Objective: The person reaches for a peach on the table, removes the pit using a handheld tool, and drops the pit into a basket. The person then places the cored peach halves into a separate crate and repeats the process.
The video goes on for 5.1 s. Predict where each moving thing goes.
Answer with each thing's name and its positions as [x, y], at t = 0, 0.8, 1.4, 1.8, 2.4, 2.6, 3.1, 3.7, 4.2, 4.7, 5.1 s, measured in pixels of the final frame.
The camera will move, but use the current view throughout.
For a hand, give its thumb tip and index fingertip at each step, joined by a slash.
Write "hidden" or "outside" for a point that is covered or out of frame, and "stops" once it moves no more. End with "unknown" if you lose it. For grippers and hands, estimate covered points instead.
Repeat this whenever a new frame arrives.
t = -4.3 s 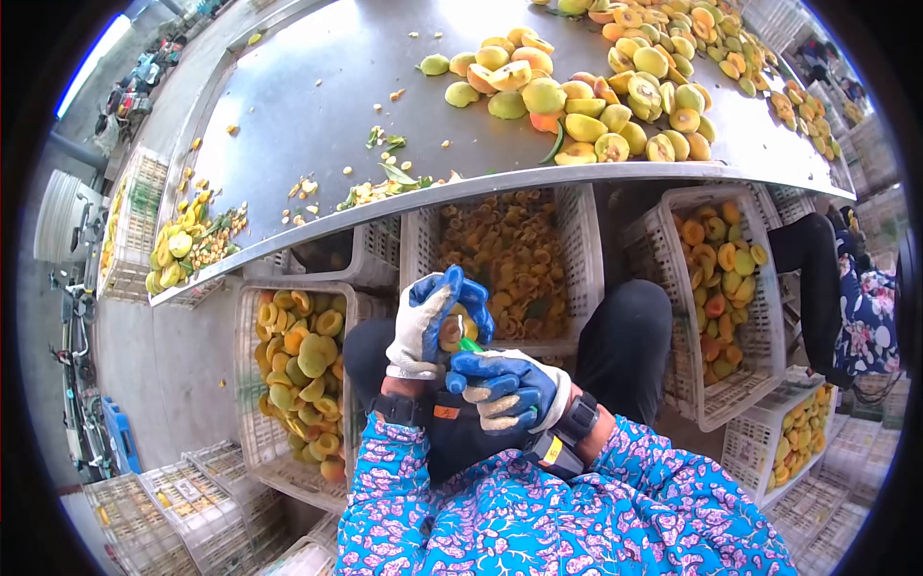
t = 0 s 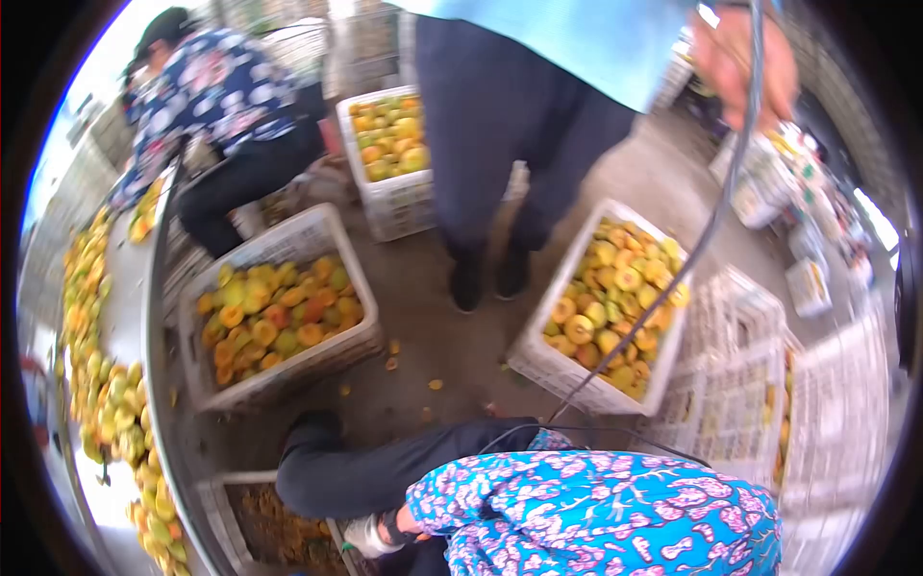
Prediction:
green-handled pitting tool: hidden [323, 556] [231, 547] [216, 539] [232, 557] [243, 564] [278, 568] [260, 565] [272, 574] outside outside
large orange peach: hidden hidden [137, 526] [155, 530] [184, 563] stops
left hand: [294, 575]/[302, 575] outside [116, 512]/[112, 517] [134, 509]/[128, 508] outside outside outside outside outside outside outside
right hand: [364, 546]/[371, 541] [337, 571]/[344, 559] [238, 558]/[228, 545] [222, 549]/[212, 537] [238, 565]/[230, 554] [248, 570]/[241, 560] outside/[279, 564] [270, 575]/[258, 562] outside/[286, 575] outside outside

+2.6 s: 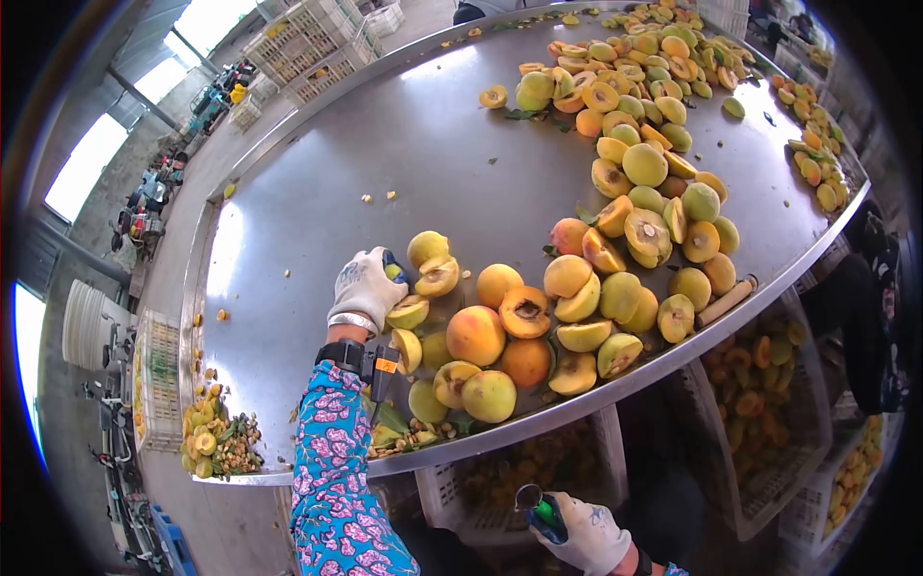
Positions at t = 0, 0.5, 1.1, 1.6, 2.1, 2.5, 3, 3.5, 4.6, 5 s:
green-handled pitting tool: [542, 511] [536, 534] [546, 530] [534, 544] outside [446, 574] [466, 553] [453, 555] [463, 562] outside
green-yellow peach half: [392, 271] [369, 285] [373, 291] [411, 533] [412, 574] [414, 574] [436, 554] [421, 559] [439, 563] [434, 563]
left hand: [399, 283]/[388, 260] [345, 307]/[344, 300] [378, 290]/[372, 283] [352, 510]/[386, 500] [350, 545]/[399, 541] [354, 541]/[411, 539] [383, 522]/[429, 521] [367, 535]/[422, 535] [400, 542]/[449, 542] [384, 540]/[435, 538]
right hand: [537, 523]/[546, 504] [525, 549]/[540, 532] [535, 550]/[548, 524] [517, 562]/[531, 552] outside outside [482, 564]/[485, 555] [450, 571]/[467, 559] outside/[457, 569] outside

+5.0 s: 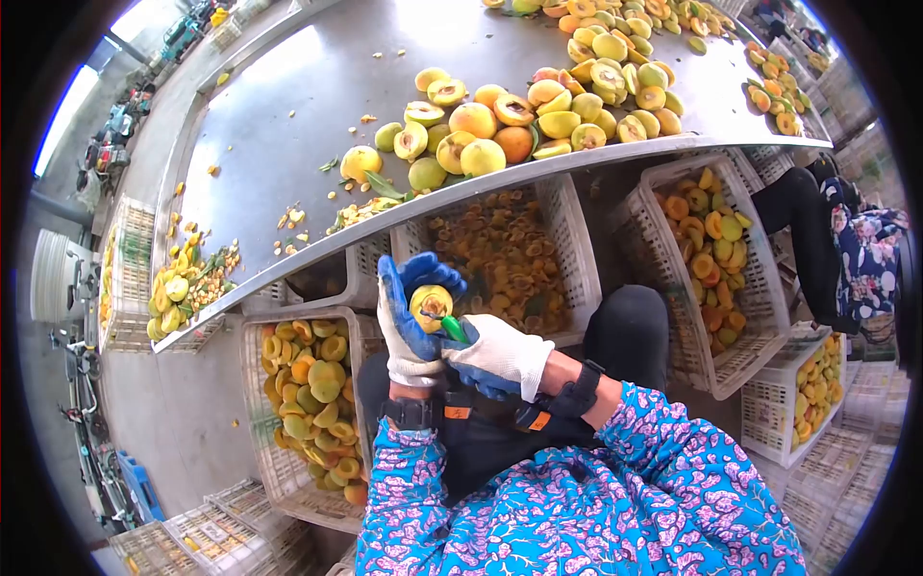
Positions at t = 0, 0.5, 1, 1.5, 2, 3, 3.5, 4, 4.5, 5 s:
green-handled pitting tool: [453, 328] [460, 322] [471, 335] [479, 342] [481, 329] [502, 330] [488, 303] [420, 313] [442, 321] [462, 330]
green-yellow peach half: [431, 307] [439, 302] [457, 310] [464, 317] [442, 295] hidden hidden hidden hidden hidden
large yellow peach half: [361, 164] [361, 164] [361, 164] [361, 164] [361, 164] [367, 158] [343, 237] [403, 294] [428, 296] [446, 306]
left hand: [383, 264]/[435, 267] [405, 253]/[452, 263] [456, 259]/[481, 287] [473, 263]/[491, 292] [416, 243]/[447, 254] [382, 161]/[353, 139] [301, 217]/[342, 191] [349, 266]/[395, 249] [401, 264]/[425, 265] [430, 263]/[458, 276]
right hand: [439, 352]/[448, 364] [449, 348]/[460, 362] [461, 357]/[466, 370] [471, 362]/[470, 374] [480, 341]/[471, 367] [501, 338]/[515, 334] [482, 318]/[496, 309] [419, 338]/[438, 318] [433, 345]/[445, 336] [449, 349]/[453, 363]

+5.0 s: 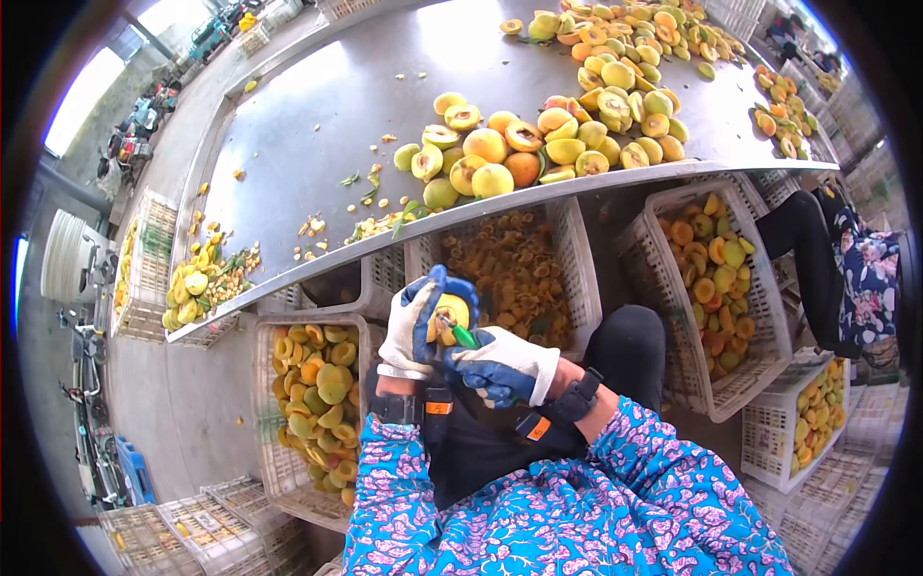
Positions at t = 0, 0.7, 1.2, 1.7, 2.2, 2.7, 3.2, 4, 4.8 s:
green-handled pitting tool: [463, 337] [452, 342] [451, 344] [455, 334] [512, 336] [504, 360] [481, 351] [430, 331] [423, 320]
large yellow peach half: [450, 315] [435, 322] [439, 323] [453, 307] [370, 322] hidden hidden hidden hidden
green peach half: [408, 157] [408, 157] [408, 157] [408, 157] [408, 157] [408, 157] [399, 166] [394, 306] [413, 309]
left hand: [437, 274]/[462, 287] [415, 286]/[447, 288] [429, 280]/[461, 299] [439, 266]/[460, 274] [326, 296]/[351, 285] [343, 213]/[329, 191] [400, 179]/[397, 155] [346, 283]/[387, 263] [400, 284]/[438, 278]
right hand: [450, 353]/[452, 367] [447, 367]/[439, 378] [459, 353]/[443, 379] [460, 341]/[450, 364] [502, 351]/[516, 347] [503, 368]/[514, 366] [510, 357]/[511, 353] [432, 352]/[447, 335] [439, 332]/[422, 307]

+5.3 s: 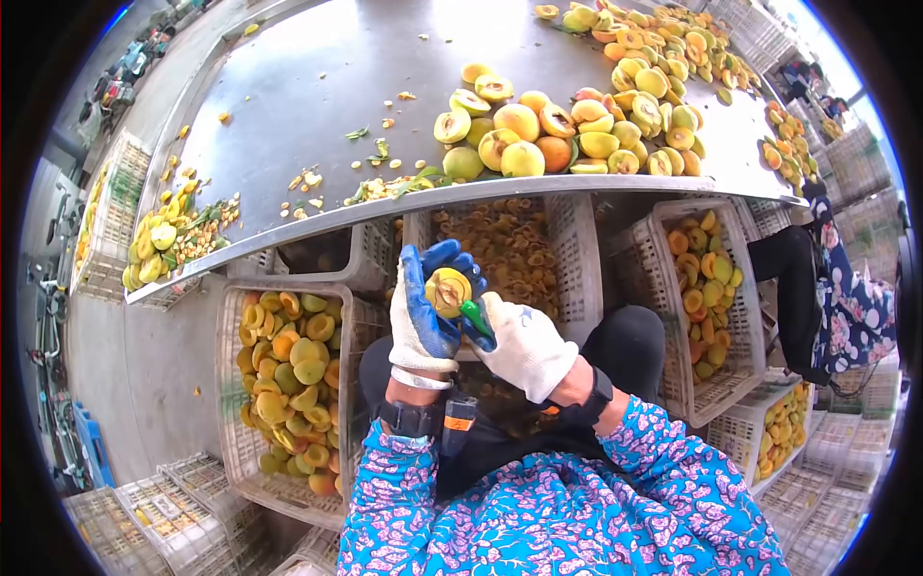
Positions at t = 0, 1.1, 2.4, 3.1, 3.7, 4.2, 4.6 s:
green-handled pitting tool: [472, 314] [484, 336] hidden hidden hidden [532, 319] [485, 326]
green peach half: [447, 292] [474, 310] hidden hidden hidden [458, 293] [460, 295]
left hand: [404, 253]/[449, 247] [462, 249]/[490, 290] [496, 270]/[509, 306] unknown
right hand: [471, 332]/[486, 317] [469, 359]/[472, 366] [488, 385]/[464, 396] unknown

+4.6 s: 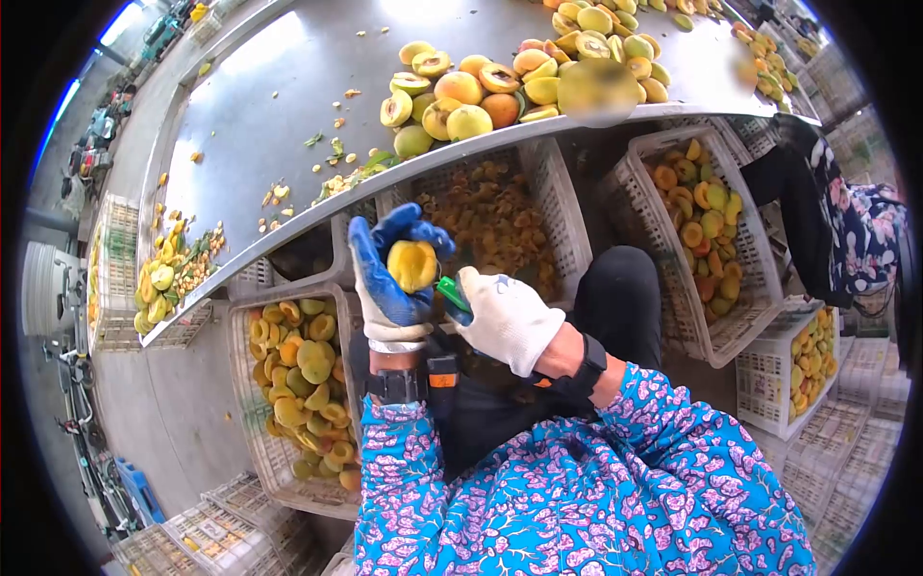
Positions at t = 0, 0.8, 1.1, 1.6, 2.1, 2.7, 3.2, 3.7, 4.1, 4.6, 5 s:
green-handled pitting tool: [451, 292] [506, 304] [513, 279] [528, 218] [439, 258] [425, 292] [423, 306] [443, 312] [447, 313] [431, 311] [441, 307]
yellow peach half with pit: [395, 109] [395, 109] [395, 108] [410, 140] [407, 279] [382, 276] [396, 283] [424, 288] [425, 294] [418, 291] [428, 287]
left hand: [353, 226]/[411, 214] [354, 133]/[343, 127] [401, 122]/[384, 103] [384, 144]/[386, 135] [363, 241]/[415, 231] [343, 260]/[376, 233] [363, 251]/[397, 250] [408, 244]/[436, 262] [402, 244]/[442, 268] [391, 237]/[430, 262] [409, 235]/[442, 259]
right hand: [457, 312]/[472, 296] [511, 316]/[521, 313] [516, 311]/[519, 305] [509, 241]/[515, 237] [428, 283]/[436, 266] [422, 319]/[444, 301] [420, 329]/[435, 317] [436, 339]/[437, 346] [442, 336]/[442, 363] [437, 322]/[430, 362] [450, 317]/[441, 350]

